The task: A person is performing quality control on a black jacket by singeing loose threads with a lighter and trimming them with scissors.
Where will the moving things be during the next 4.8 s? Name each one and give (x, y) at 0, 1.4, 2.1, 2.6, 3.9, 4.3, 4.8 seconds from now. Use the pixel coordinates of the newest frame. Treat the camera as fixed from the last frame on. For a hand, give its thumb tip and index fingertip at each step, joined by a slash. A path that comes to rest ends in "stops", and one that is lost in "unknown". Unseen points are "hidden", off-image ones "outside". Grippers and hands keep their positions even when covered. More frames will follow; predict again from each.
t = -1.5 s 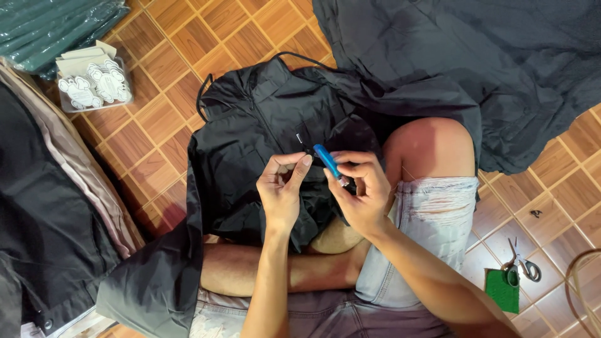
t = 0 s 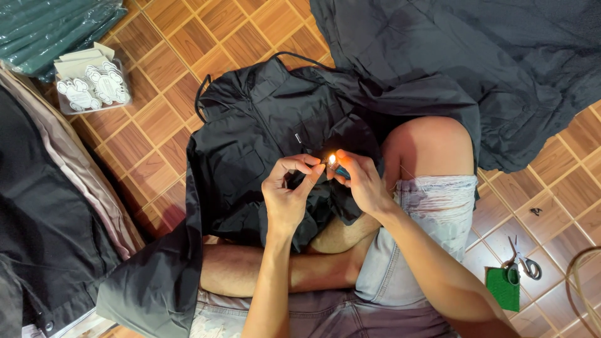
blue lighter: (339, 170) (331, 163) (350, 144) (377, 165) (530, 222) (525, 222) (519, 222)
left hand: (320, 167)/(310, 172) (311, 163)/(296, 178) (317, 165)/(313, 160) (356, 179)/(353, 169) (497, 231)/(498, 218) (494, 233)/(497, 223) (500, 199)/(479, 212)
right hand: (338, 155)/(327, 171) (324, 170)/(342, 170) (352, 146)/(363, 146) (378, 171)/(396, 158) (529, 225)/(548, 225) (525, 224)/(543, 225) (536, 233)/(548, 210)

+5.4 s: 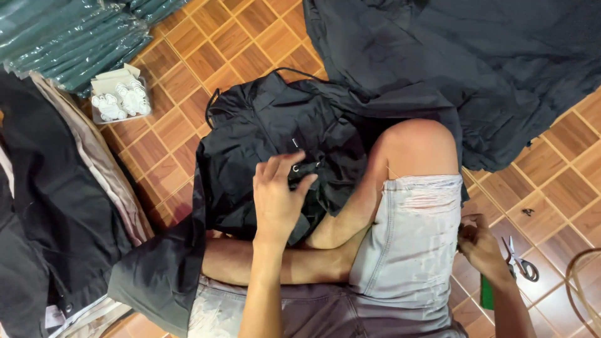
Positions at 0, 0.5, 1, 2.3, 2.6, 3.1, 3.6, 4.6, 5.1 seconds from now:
black hooded jacket: (270, 155) (270, 157) (268, 157) (289, 174) (291, 174) (300, 172) (297, 173) (303, 171) (300, 179)
left hand: (311, 180)/(302, 157) (301, 171)/(296, 161) (279, 165)/(250, 147) (277, 206)/(279, 199) (264, 197)/(271, 192) (270, 215)/(266, 218) (268, 216)/(265, 221) (264, 181)/(266, 199) (250, 179)/(267, 185)
right hand: (463, 243)/(461, 225) (469, 243)/(465, 231) (467, 243)/(465, 217) (368, 176)/(362, 173) (367, 189)/(360, 181) (393, 207)/(394, 208) (429, 206)/(420, 185) (316, 282)/(310, 210) (312, 241)/(314, 238)

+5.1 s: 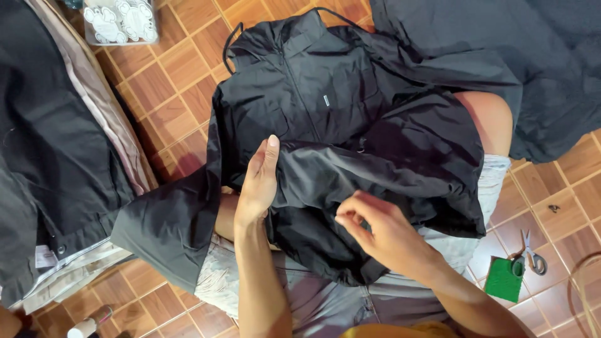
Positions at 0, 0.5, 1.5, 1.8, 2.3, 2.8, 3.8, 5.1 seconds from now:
black hooded jacket: (329, 148) (346, 145) (341, 144) (332, 144) (328, 145) (328, 144) (328, 141) (345, 152)
green scouring pad: (503, 279) (503, 279) (529, 243) (342, 214) (328, 192) (291, 265) (307, 276) (535, 185)
left hand: (274, 141)/(290, 150) (299, 176)/(300, 178) (293, 153)/(305, 149) (295, 147)/(299, 145) (296, 146)/(297, 144) (284, 148)/(297, 147) (276, 153)/(285, 141) (301, 198)/(293, 196)
right hand: (340, 223)/(343, 220) (579, 236)/(586, 232) (546, 245)/(569, 233) (349, 210)/(340, 190) (332, 183)/(335, 165) (308, 264)/(283, 254) (326, 291)/(307, 291) (504, 186)/(506, 176)

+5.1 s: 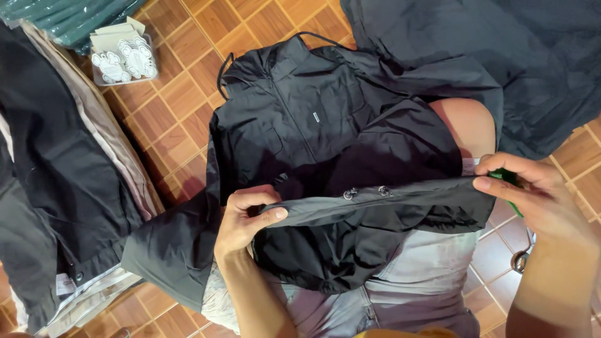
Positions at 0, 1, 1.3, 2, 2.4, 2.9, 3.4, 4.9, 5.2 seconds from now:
black hooded jacket: (324, 167) (322, 165) (313, 167) (299, 165) (299, 162) (297, 165) (302, 166) (294, 168) (294, 167)
green scouring pad: (507, 185) (584, 194) (431, 216) (371, 197) (345, 192) (345, 213) (347, 196) (301, 269) (287, 271)
left hand: (285, 215)/(277, 214) (287, 211)/(305, 201) (352, 213)/(341, 200) (328, 207)/(310, 203) (328, 217)/(318, 203) (330, 207)/(329, 197) (326, 213)/(340, 182) (312, 191)/(319, 158) (307, 188)/(317, 153)
right hand: (481, 187)/(482, 178) (595, 196)/(595, 184) (425, 226)/(446, 217) (366, 204)/(373, 195) (336, 216)/(329, 206) (340, 230)/(336, 226) (337, 221)/(327, 215) (329, 282)/(313, 240) (314, 275)/(296, 262)

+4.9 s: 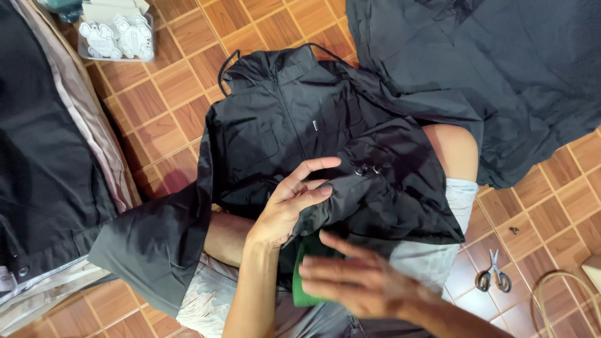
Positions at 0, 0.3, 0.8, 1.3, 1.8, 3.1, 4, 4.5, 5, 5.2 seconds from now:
black hooded jacket: (312, 169) (313, 168) (317, 166) (314, 167) (313, 167) (326, 173) (353, 172) (325, 164) (318, 166) (315, 169)
green scouring pad: (315, 269) (297, 272) (352, 180) (286, 318) (356, 176) hidden hidden hidden hidden hidden
small black-handled scissors: (494, 271) (494, 271) (494, 271) (494, 271) (494, 271) hidden (512, 284) (497, 257) (402, 217) (341, 205)
left hand: (328, 193)/(337, 162) (325, 189)/(336, 157) (307, 212)/(327, 183) (308, 208)/(315, 183) (297, 181)/(303, 185) (286, 215)/(287, 185) (294, 186)/(293, 177) (280, 173)/(282, 169) (287, 174)/(289, 171) (286, 175)/(289, 171)
right hand: (342, 284)/(328, 241) (323, 278)/(308, 263) (360, 216)/(354, 199) (316, 297)/(296, 299) (355, 212)/(349, 193) (477, 250)/(490, 249) (504, 287)/(514, 289) (493, 268)/(501, 270) (401, 235)/(418, 213) (340, 222)/(353, 201)

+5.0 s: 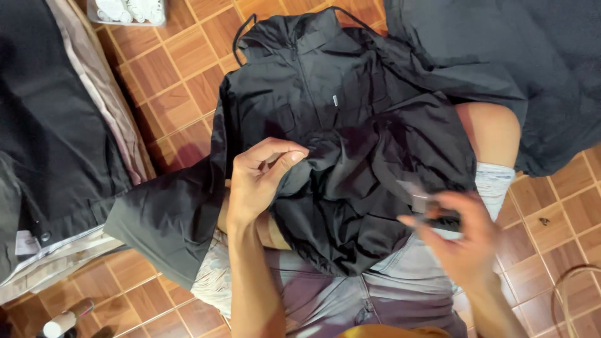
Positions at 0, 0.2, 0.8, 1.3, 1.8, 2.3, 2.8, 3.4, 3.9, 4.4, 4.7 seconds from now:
black hooded jacket: (333, 146) (330, 150) (325, 148) (324, 148) (322, 149) (321, 150) (327, 151) (331, 150) stops
small black-handled scissors: (423, 204) (354, 189) (330, 181) (329, 180) (329, 179) (367, 156) (334, 151) outside (598, 229) (575, 231) (531, 237)
left hand: (299, 155)/(301, 152) (298, 156)/(301, 152) (298, 155)/(300, 153) (296, 155)/(299, 153) (295, 155)/(298, 153) (301, 158)/(302, 154) (320, 173)/(313, 168) (301, 187)/(299, 141) (295, 180)/(296, 160) (305, 179)/(306, 173) (308, 187)/(307, 181)
right hand: (421, 223)/(441, 201) (355, 207)/(370, 186) (332, 197)/(347, 185) (335, 190)/(348, 183) (333, 188)/(346, 183) (348, 173)/(364, 158) (316, 170)/(337, 155) (571, 158)/(589, 152) outside (584, 238)/(583, 239) (532, 243)/(540, 239)

